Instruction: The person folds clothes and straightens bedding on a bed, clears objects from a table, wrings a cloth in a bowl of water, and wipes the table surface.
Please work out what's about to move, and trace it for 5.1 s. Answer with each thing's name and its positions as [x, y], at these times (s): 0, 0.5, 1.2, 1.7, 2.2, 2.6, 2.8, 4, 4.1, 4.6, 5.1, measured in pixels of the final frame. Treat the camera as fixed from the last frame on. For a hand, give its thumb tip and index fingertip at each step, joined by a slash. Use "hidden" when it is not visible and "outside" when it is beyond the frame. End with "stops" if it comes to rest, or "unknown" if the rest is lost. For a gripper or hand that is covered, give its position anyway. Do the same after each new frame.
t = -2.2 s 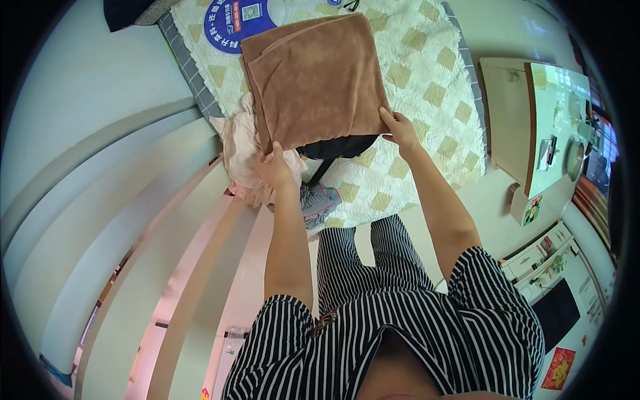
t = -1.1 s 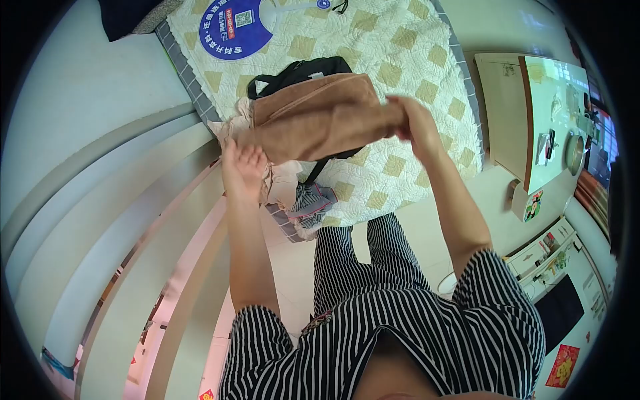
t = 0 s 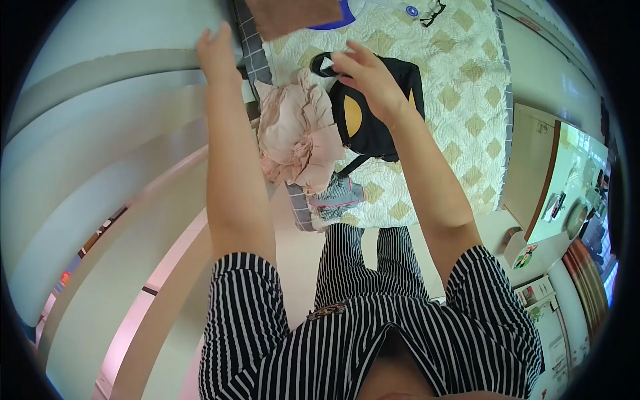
pale pink garment: [298, 135] [297, 125] [299, 184] [348, 249] [358, 283] [347, 274] [332, 229] [298, 67] [296, 40] stops
grey striped garment: [338, 196] [331, 196] [351, 189] hidden hidden hidden hidden hidden hidden hidden hidden
white diamond-patterned quilted cover: [445, 105] [445, 105] [445, 105] [445, 105] [445, 105] [445, 105] [445, 105] [445, 105] [445, 105] [372, 172] [370, 173]
left hand: [219, 26]/[213, 28] [322, 150]/[309, 136] [296, 211]/[288, 196] [360, 277]/[345, 252] [317, 256]/[319, 243] [314, 237]/[317, 227] [308, 198]/[310, 190] [253, 74]/[257, 73] [281, 120]/[275, 118] [324, 210]/[322, 211] [301, 211]/[300, 212]
right hand: [339, 53]/[342, 46] [341, 205]/[342, 184] [353, 198]/[350, 187] [358, 258]/[349, 242] [381, 269]/[365, 251] [372, 293]/[362, 253] [352, 235]/[356, 212] [310, 42]/[327, 26] [330, 87]/[332, 82] [281, 143]/[298, 136] [280, 139]/[283, 137]

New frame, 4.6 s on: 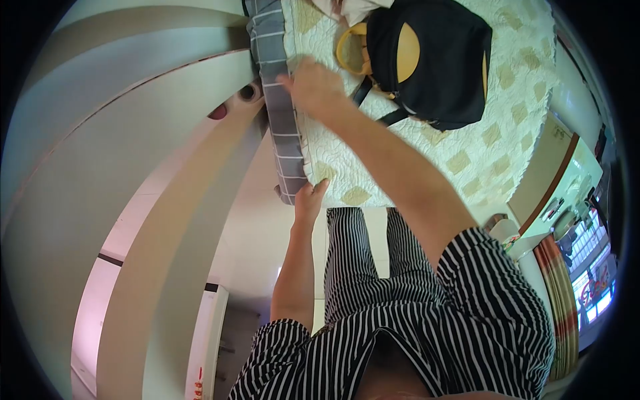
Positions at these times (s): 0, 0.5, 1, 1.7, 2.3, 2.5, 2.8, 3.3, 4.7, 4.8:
white diamond-patterned quilted cover: [430, 145] [428, 146] [433, 159] [446, 85] [471, 37] stops
grey checked sheet: [281, 120] [281, 120] [281, 120] [525, 156] [517, 127] [502, 112] [501, 114] outside stops
left hand: [328, 182]/[322, 182] [292, 180]/[290, 181] [308, 191]/[287, 181] [381, 186]/[379, 164] [511, 190]/[517, 177] [514, 186]/[521, 171] [526, 184]/[532, 171] [525, 167]/[528, 161] [496, 233]/[491, 228] [507, 241]/[501, 236]
right hand: [281, 78]/[307, 71] [276, 74]/[280, 72] [389, 223]/[383, 208] [503, 199]/[501, 197] [518, 199]/[509, 197] [518, 180]/[506, 175] [515, 181]/[510, 182] [535, 174]/[532, 165] [526, 259]/[524, 254] [534, 254]/[531, 250]

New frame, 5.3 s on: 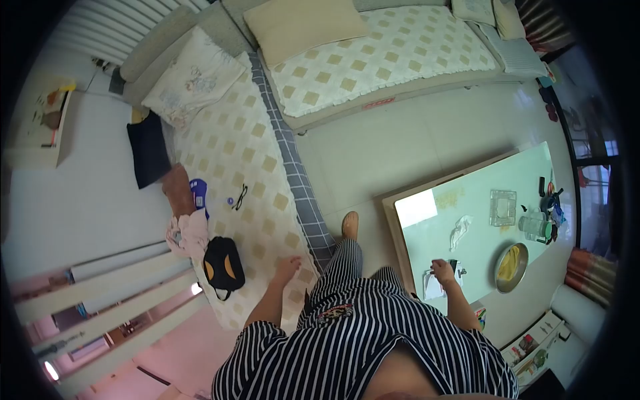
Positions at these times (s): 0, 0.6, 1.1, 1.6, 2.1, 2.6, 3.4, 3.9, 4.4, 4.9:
square floral cushion with beige back: [303, 25] [303, 25] [303, 25] [313, 30] [316, 32] [323, 28] [316, 19] [317, 10] [308, 3] [308, 3]
left hand: [298, 262]/[301, 259] [299, 169]/[301, 170] [291, 62]/[287, 60] outside [307, 3]/outside outside/[317, 3] outside outside/[302, 1] [347, 70]/[345, 75] [427, 46]/[424, 48]
right hand: [433, 262]/[432, 262] [428, 230]/[427, 234] [444, 94]/[444, 97] [414, 148]/[412, 159] [407, 78]/[407, 88] [390, 41]/[392, 46] [401, 68]/[402, 75] [421, 79]/[422, 85] [481, 142]/[479, 148] unknown

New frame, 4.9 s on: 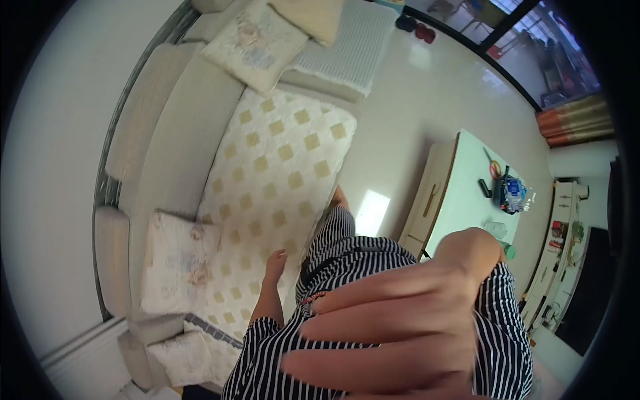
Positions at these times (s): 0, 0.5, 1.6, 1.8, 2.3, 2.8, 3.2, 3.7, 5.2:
long floral cushion with beige back: [310, 15] [310, 15] [331, 0] outside [336, 71] [204, 135] [199, 151] [207, 137] [207, 137]
square floral cushion: [255, 47] [255, 47] [255, 47] [255, 47] [255, 47] [255, 47] [255, 47] [255, 47] [249, 19]
left hand: [284, 254]/[283, 248] [289, 130]/[288, 133] outside outside [254, 64]/[260, 58] [178, 216]/[179, 208] [242, 223]/[249, 224] [278, 228]/[281, 228] [441, 80]/[443, 87]
right hand: [300, 392]/[299, 373] [375, 96]/[373, 96] [409, 71]/[408, 77] [401, 25]/[392, 32] [342, 33]/[332, 39] [177, 90]/[172, 93] [191, 150]/[189, 150] [343, 86]/[344, 88] [252, 26]/[243, 24]

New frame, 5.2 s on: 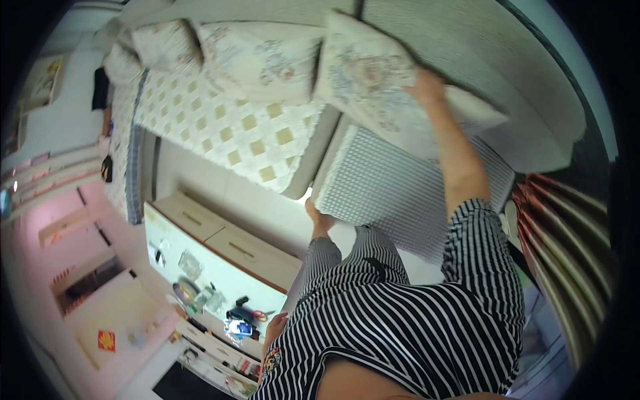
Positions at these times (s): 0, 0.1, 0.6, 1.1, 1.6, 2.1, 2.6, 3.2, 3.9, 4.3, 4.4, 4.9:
square floral cushion: [390, 88] [390, 99] [423, 150] [334, 253] stops
dark pan filled with packets: [239, 325] [239, 325] [239, 325] [239, 325] [239, 325] [239, 325] [239, 325] [257, 315] [241, 325] [236, 329] [230, 333] [230, 333]
left hand: [284, 314]/[286, 312] [287, 307]/[288, 304] [296, 308]/[297, 304] [288, 324]/[290, 319] [279, 337]/[282, 334] [272, 324]/[276, 321] [236, 330]/[240, 328] [240, 333]/[244, 333] [240, 337]/[241, 337] [243, 337]/[243, 338] [236, 337]/[236, 338] [236, 309]/[241, 314]
right hand: [407, 89]/[419, 73] [402, 99]/[414, 90] [480, 112]/[488, 99] [382, 239]/[381, 229] [269, 238]/[271, 231] [236, 240]/[241, 235] [173, 221]/[175, 217] [189, 257]/[193, 253] [190, 270]/[194, 266] [192, 274]/[195, 269] stops

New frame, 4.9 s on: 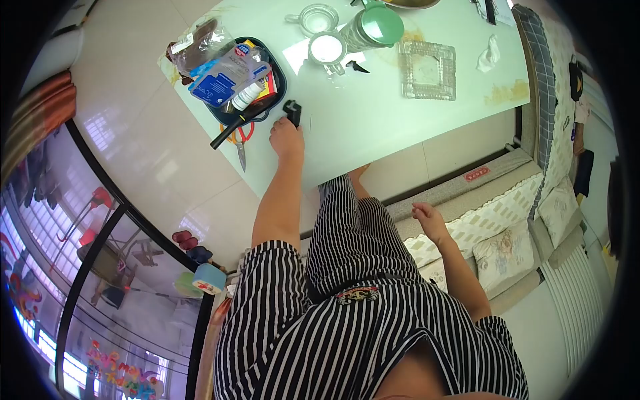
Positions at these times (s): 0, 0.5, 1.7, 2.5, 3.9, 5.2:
small black handheld gadget: [292, 114] [263, 96] [253, 95] stops
crumpled white tissue: [489, 55] [489, 55] [489, 55] [489, 55] [323, 116] [265, 94]
left hand: [300, 127]/[284, 121] [263, 110]/[250, 96] [320, 178]/[316, 172] [427, 164]/[422, 160] [338, 115]/[334, 117] [354, 92]/[336, 117]
right hand: [416, 211]/[413, 205] [409, 208]/[407, 203] [465, 176]/[460, 169] [498, 79]/[497, 68] [485, 102]/[481, 100] outside

